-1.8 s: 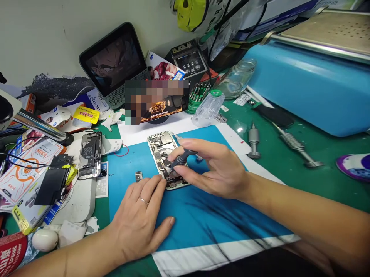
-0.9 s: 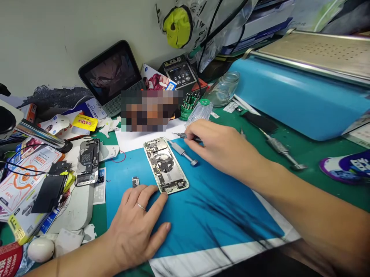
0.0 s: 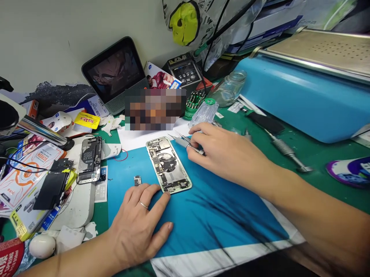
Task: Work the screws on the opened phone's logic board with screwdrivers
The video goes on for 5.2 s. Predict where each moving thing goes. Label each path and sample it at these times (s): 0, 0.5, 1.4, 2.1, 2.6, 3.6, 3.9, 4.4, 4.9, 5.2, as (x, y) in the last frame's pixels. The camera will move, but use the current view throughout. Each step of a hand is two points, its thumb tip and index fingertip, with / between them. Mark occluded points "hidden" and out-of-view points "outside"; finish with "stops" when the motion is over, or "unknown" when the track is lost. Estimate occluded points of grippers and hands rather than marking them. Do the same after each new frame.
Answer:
gray precision screwdriver: (186, 145) (204, 140) (197, 137) (171, 182) (166, 187) (173, 181) (168, 184) (169, 180) (168, 185) (167, 183)
right hand: (191, 145)/(198, 152) (195, 137)/(199, 145) (186, 144)/(184, 117) (172, 186)/(163, 174) (169, 191)/(157, 183) (174, 191)/(157, 186) (180, 191)/(158, 184) (177, 180)/(162, 163) (175, 183)/(160, 170) (176, 182)/(160, 169)

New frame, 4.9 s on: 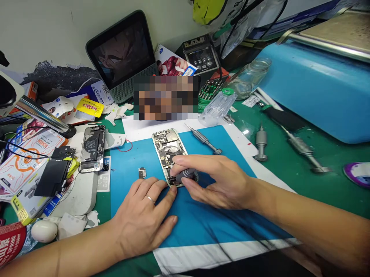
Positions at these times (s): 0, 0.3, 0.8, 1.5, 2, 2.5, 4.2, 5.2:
gray precision screwdriver: (186, 175) (186, 174) (189, 171) (191, 172) (200, 165) (216, 160) (238, 156) (216, 129)
left hand: (175, 216)/(177, 189) (175, 216)/(177, 189) (173, 214)/(178, 189) (175, 215)/(179, 188) (176, 219)/(178, 187) (186, 231)/(181, 181) (174, 219)/(180, 186) (176, 221)/(175, 186)
right hand: (184, 175)/(172, 160) (185, 174)/(173, 159) (185, 177)/(175, 156) (187, 177)/(181, 155) (195, 168)/(199, 140) (202, 164)/(213, 137) (209, 161)/(201, 160) (199, 131)/(202, 117)

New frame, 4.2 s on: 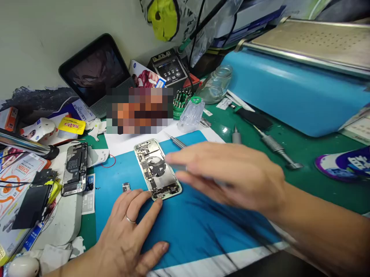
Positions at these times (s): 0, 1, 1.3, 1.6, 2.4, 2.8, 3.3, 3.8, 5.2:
gray precision screwdriver: (199, 174) (183, 145) (175, 175) (178, 179) (162, 206) (166, 180) (160, 184) (160, 184) (157, 199)
left hand: (161, 238)/(162, 202) (162, 241)/(159, 201) (163, 241)/(159, 203) (160, 239)/(155, 206) (151, 231)/(157, 223) (152, 227)/(159, 203) (155, 229)/(160, 202) (154, 227)/(160, 202) (145, 214)/(150, 217)
right hand: (176, 181)/(170, 179) (170, 147)/(168, 135) (163, 173)/(162, 166) (164, 178)/(161, 172) (161, 213)/(146, 192) (165, 184)/(153, 160) (161, 188)/(144, 171) (162, 189)/(143, 172) (159, 208)/(145, 183)

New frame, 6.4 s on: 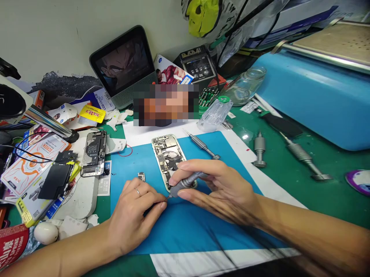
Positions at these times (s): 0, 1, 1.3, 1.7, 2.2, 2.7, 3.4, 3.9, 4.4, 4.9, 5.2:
right hand: (182, 192)/(178, 167) (178, 194)/(170, 168) (181, 193)/(172, 169) (179, 195)/(172, 169) (180, 192)/(173, 166) (180, 191)/(174, 165) (178, 191)/(172, 166) (178, 192)/(172, 167) (178, 192)/(173, 166) (178, 191)/(174, 165) (182, 187)/(180, 157)

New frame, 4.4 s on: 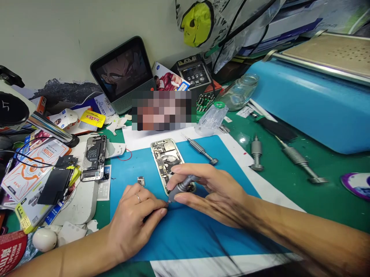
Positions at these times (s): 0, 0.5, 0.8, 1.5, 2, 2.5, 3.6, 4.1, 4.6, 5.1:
gray precision screwdriver: (183, 185) (183, 185) (186, 181) (187, 170) (186, 174) (187, 175) (181, 179) (183, 184) stops
left hand: (163, 208)/(170, 208) (165, 209)/(170, 205) (163, 210)/(166, 204) (168, 221)/(173, 198) (170, 223)/(175, 196) (171, 224)/(175, 198) (170, 223)/(174, 197) (166, 211)/(167, 204) (165, 209)/(170, 208) (165, 209)/(169, 210)
right hand: (177, 197)/(172, 171) (178, 196)/(172, 170) (182, 191)/(178, 162) (182, 178)/(186, 152) (180, 181)/(173, 157) (181, 183)/(177, 160) (178, 185)/(172, 167) (180, 195)/(183, 167) (179, 198)/(178, 168) (178, 198)/(175, 168)

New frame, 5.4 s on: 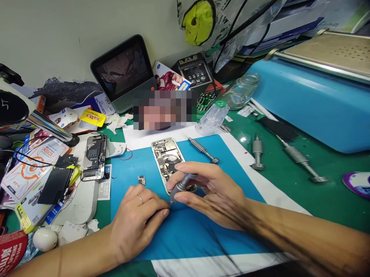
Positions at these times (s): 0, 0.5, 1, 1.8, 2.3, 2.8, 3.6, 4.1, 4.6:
left hand: (165, 208)/(170, 211) (167, 210)/(171, 209) (168, 214)/(171, 208) (171, 223)/(174, 196) stops
right hand: (179, 197)/(177, 169) (180, 197)/(179, 168) (180, 200)/(177, 168) (181, 186)/(176, 168) (179, 185)/(176, 166) (178, 189)/(172, 171) (176, 189)/(169, 174) (176, 191)/(167, 180) unknown

